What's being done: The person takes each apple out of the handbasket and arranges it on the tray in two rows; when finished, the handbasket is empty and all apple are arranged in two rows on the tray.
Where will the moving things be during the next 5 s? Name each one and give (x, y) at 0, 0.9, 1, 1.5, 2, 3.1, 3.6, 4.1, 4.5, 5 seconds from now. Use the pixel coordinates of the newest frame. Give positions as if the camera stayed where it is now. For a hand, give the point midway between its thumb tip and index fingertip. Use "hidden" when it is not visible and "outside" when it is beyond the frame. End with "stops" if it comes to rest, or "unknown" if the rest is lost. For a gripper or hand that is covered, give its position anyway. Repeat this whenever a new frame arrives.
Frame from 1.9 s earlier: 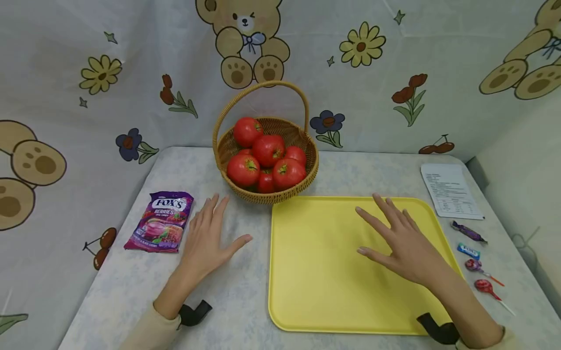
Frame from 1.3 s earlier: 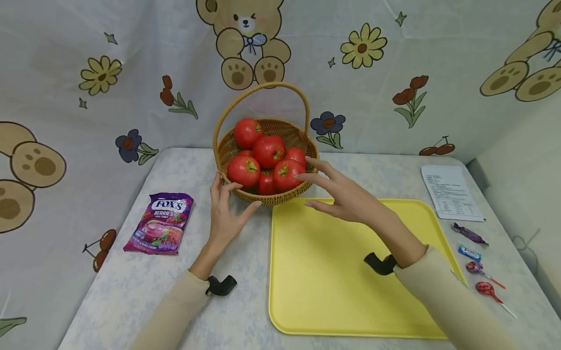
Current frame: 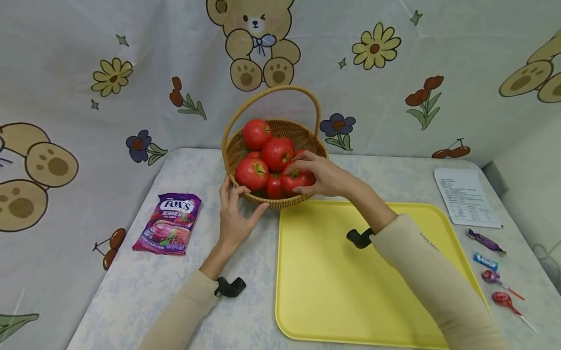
red apple: (297, 180) (304, 176) (307, 177) (320, 205) (318, 225) stops
right hand: (294, 184) (302, 183) (306, 187) (321, 213) (318, 230) (311, 193) (283, 169) (275, 164) (274, 162) (276, 160)

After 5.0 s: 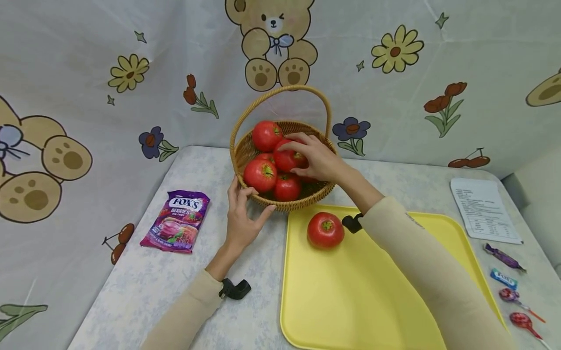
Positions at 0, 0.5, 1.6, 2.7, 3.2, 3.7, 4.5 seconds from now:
red apple: (290, 157) (303, 161) (371, 214) (366, 231) stops
right hand: (289, 162) (304, 168) (372, 218) (362, 235) (362, 220) (334, 182) (264, 182)

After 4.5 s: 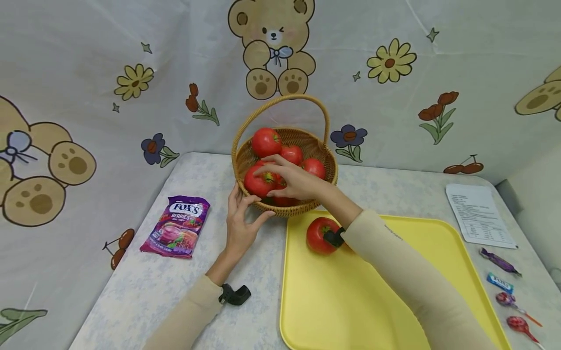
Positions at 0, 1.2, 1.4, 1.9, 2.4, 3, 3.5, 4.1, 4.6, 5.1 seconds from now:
red apple: (259, 181) (260, 182) (262, 182) (290, 178) (357, 182) (410, 222) (411, 239) stops
right hand: (264, 186) (260, 187) (261, 187) (289, 182) (361, 190) (409, 228) (406, 244) (407, 237) (364, 198) (312, 175)

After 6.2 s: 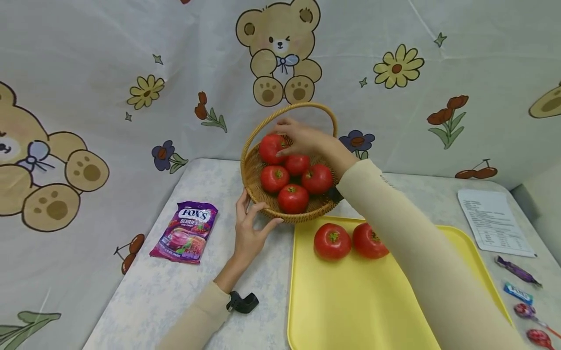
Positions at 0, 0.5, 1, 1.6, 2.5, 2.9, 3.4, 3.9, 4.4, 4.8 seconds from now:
red apple: (273, 149) (272, 150) (274, 150) (288, 152) (392, 189) (448, 217) (470, 253) stops
right hand: (275, 147) (271, 153) (271, 154) (286, 154) (392, 194) (447, 224) (464, 257) (459, 260) (455, 256) (430, 218)

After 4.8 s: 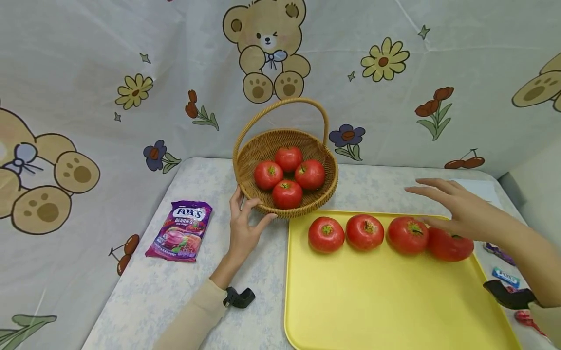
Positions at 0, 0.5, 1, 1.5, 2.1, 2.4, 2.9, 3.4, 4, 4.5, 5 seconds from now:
red apple: (310, 175) (310, 175) (310, 175) (307, 175) (307, 172) (308, 172) (318, 183) (328, 246) (329, 276) stops
right hand: (418, 208) (346, 183) (303, 178) (305, 181) (306, 178) (308, 179) (319, 193) (333, 258) (332, 288) (333, 288) (330, 251)

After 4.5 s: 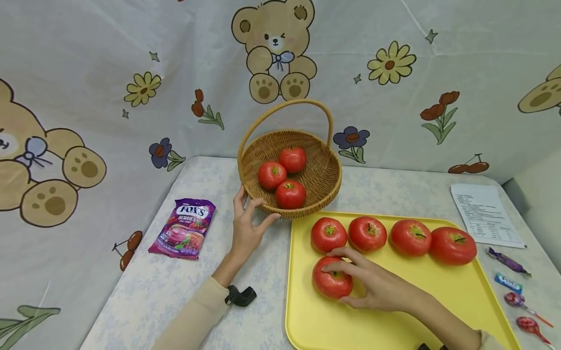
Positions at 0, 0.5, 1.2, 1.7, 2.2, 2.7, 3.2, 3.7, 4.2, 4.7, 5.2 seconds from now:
red apple: (290, 194) (290, 194) (290, 194) (289, 195) (290, 195) (291, 191) (320, 175) (355, 226) (377, 268) (377, 277) (377, 276)
right hand: (335, 289) (334, 252) (296, 191) (289, 196) (288, 198) (290, 192) (321, 181) (360, 235) (380, 279) (379, 288) (376, 272)

